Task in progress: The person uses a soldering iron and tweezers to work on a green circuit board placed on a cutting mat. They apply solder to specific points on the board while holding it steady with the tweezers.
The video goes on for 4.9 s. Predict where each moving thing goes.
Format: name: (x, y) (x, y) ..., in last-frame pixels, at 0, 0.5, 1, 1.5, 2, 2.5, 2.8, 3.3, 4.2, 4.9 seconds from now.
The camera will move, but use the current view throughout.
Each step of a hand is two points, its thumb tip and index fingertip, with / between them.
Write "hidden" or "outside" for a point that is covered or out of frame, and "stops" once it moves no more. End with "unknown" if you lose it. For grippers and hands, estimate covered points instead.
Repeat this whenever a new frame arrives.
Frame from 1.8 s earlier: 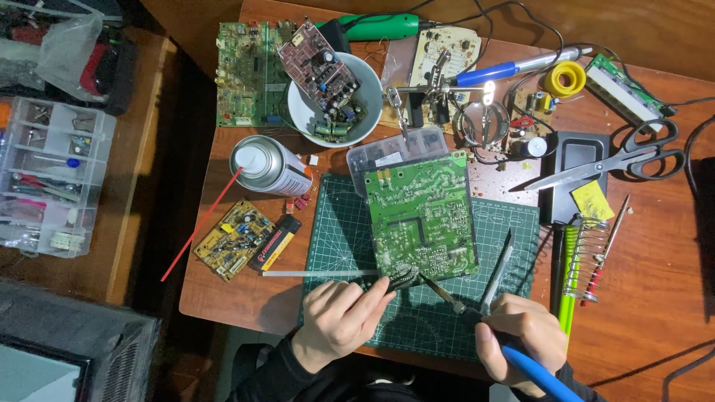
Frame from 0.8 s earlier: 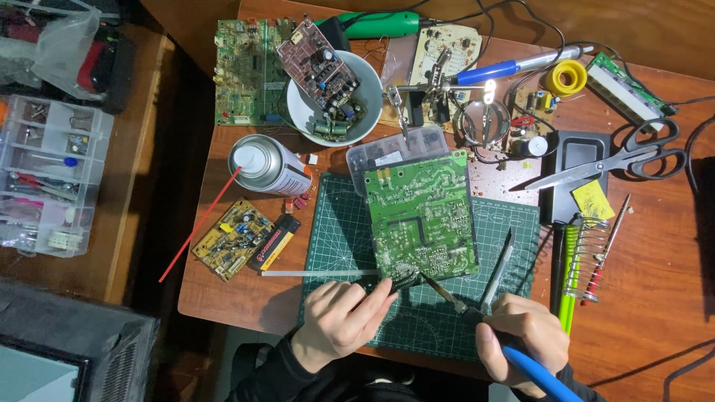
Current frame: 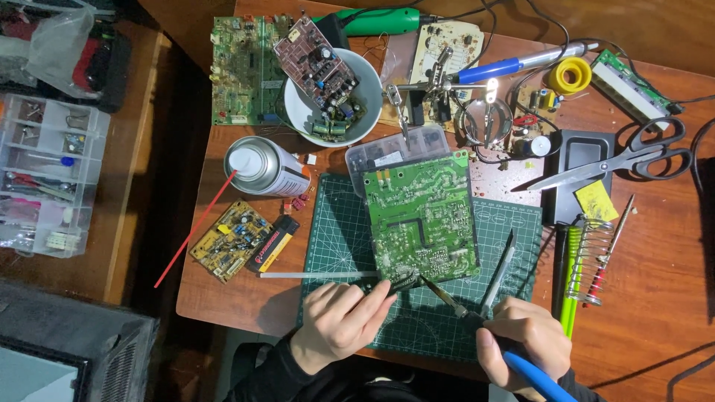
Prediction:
blue-handled soldering iron: (503, 347) (502, 347) (505, 346) (506, 350) (503, 347) (500, 349) (502, 350) (512, 354) (511, 359) (493, 340)
black curved tweezers: (393, 288) (393, 288) (393, 287) (392, 288) (389, 286) (388, 288) (386, 286) (384, 286) (386, 269) (388, 264)
left hand: (394, 297)/(387, 283) (394, 298)/(388, 283) (394, 297)/(388, 284) (393, 299)/(387, 284) (391, 296)/(385, 283) (392, 296)/(384, 283) (390, 294)/(381, 280) (386, 293)/(380, 280) (397, 272)/(391, 265) (396, 267)/(390, 258)

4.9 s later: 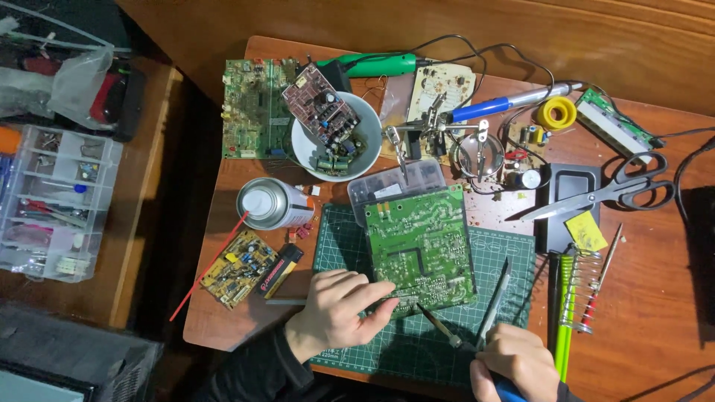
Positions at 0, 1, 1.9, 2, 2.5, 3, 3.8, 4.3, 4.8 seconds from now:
blue-handled soldering iron: (490, 370) (499, 390) (502, 385) (503, 389) outside (504, 385) outside outside outside
black curved tweezers: (389, 295) (388, 292) (382, 293) (383, 289) (375, 279) (360, 289) (375, 356) (371, 308) (341, 293)
large green circuit board: (421, 250) (421, 250) (421, 250) (421, 250) (421, 250) (421, 250) (421, 250) (421, 274) (400, 287)
left hand: (397, 298)/(391, 289) (392, 297)/(385, 291) (390, 299)/(384, 290) (390, 295)/(384, 287) (374, 286)/(372, 278) (364, 295)/(358, 287) (379, 365)/(376, 353) (389, 326)/(363, 319) (364, 328)/(346, 298)
right hand: (471, 355)/(479, 368) (474, 363)/(485, 380) (481, 363)/(488, 372) (481, 366)/(489, 375) (479, 370)/(498, 390) (476, 351)/(483, 361) outside/(483, 394) outside outside

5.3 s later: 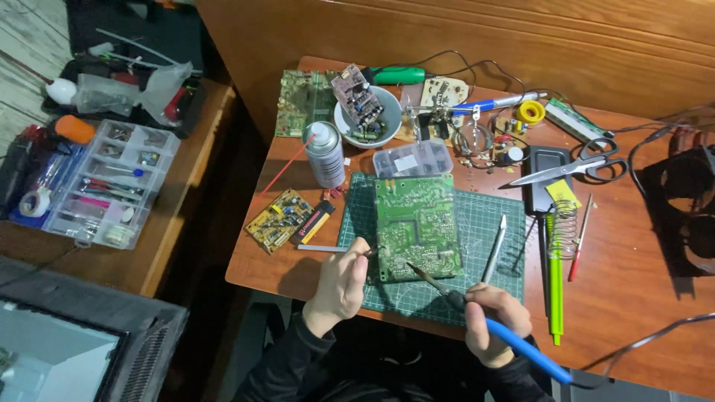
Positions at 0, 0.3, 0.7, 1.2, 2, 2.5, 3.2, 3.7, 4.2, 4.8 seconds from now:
black curved tweezers: (368, 252) (382, 252) (385, 257) (385, 252) (388, 262) (393, 267) (392, 259) (392, 252) (392, 253) (383, 258)
left hand: (363, 257)/(367, 266) (380, 262)/(384, 249) (383, 264)/(378, 261) (382, 260)/(381, 252) (390, 267)/(393, 256) (396, 271)/(402, 261) (390, 262)/(396, 254) (379, 257)/(391, 250) (379, 258)/(392, 250) (391, 264)/(385, 259)
right hand: (471, 302)/(469, 301) (473, 299)/(481, 310) (472, 302)/(477, 316) (476, 303)/(482, 318) (473, 297)/(479, 312) (474, 294)/(480, 308) (472, 292)/(483, 310) (476, 292)/(483, 309) (473, 291)/(478, 303) (474, 292)/(483, 308)

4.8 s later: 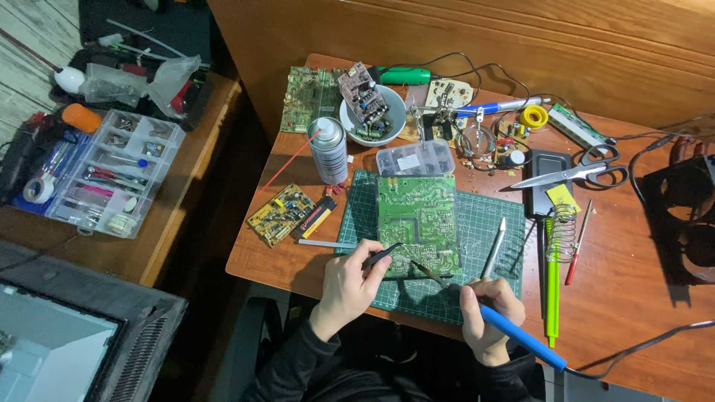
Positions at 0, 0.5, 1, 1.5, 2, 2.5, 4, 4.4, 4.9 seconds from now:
blue-handled soldering iron: (486, 313) (495, 298) (489, 314) (492, 316) (486, 316) stops
black curved tweezers: (380, 255) (379, 240) (373, 236) (380, 235) (384, 238) (382, 243) (383, 256) stops
translucent white glue stick: (334, 243) (334, 243) (334, 243) (331, 240) (342, 222) stops
left hand: (388, 260)/(382, 256) (396, 260)/(378, 242) (400, 251)/(385, 238) (402, 249)/(383, 239) (400, 249)/(385, 234) (402, 251)/(379, 249) (401, 254)/(374, 262) stops
right hand: (467, 287)/(476, 303) (475, 269)/(485, 287) (469, 286)/(474, 295) (476, 285)/(481, 298) (464, 286)/(470, 298) stops

